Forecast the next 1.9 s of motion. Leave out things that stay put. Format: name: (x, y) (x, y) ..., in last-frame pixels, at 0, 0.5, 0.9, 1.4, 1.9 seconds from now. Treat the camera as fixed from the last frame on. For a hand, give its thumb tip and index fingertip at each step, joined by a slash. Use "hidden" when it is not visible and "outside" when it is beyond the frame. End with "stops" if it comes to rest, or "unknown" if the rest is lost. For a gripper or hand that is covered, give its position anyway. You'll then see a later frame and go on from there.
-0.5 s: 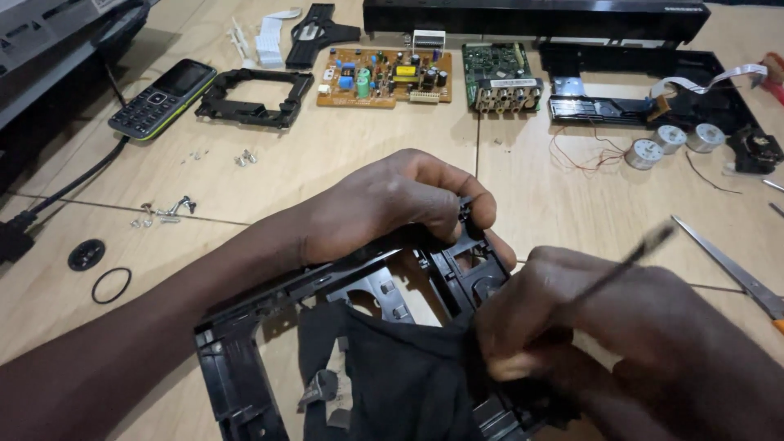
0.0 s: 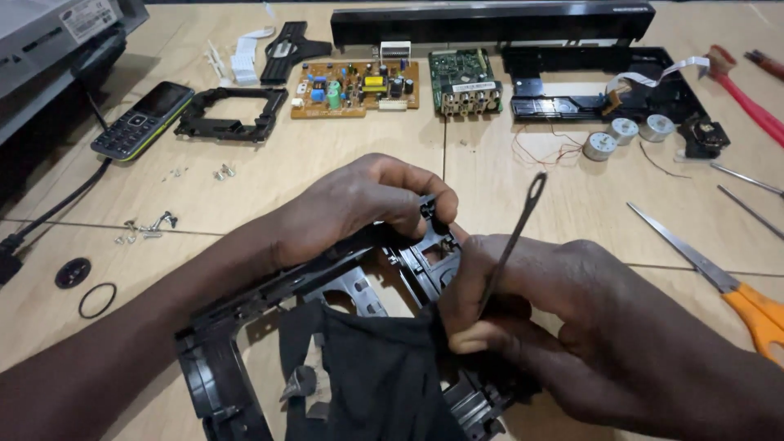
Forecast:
black plastic disc drive frame: (349, 333) (356, 346) (332, 336) (349, 345) (367, 324)
black cloth: (365, 377) (369, 382) (374, 370) (381, 361) (422, 350)
thin metal needle tool: (505, 260) (558, 320) (544, 323) (546, 317) (545, 200)
left hand: (417, 228)/(451, 228) (432, 220)/(461, 229) (435, 169)/(439, 248) (444, 190)/(428, 242) (419, 165)/(428, 194)
right hand: (456, 330)/(475, 347) (446, 317)/(443, 311) (443, 297)/(438, 312) (439, 274)/(435, 283) (572, 173)/(553, 262)

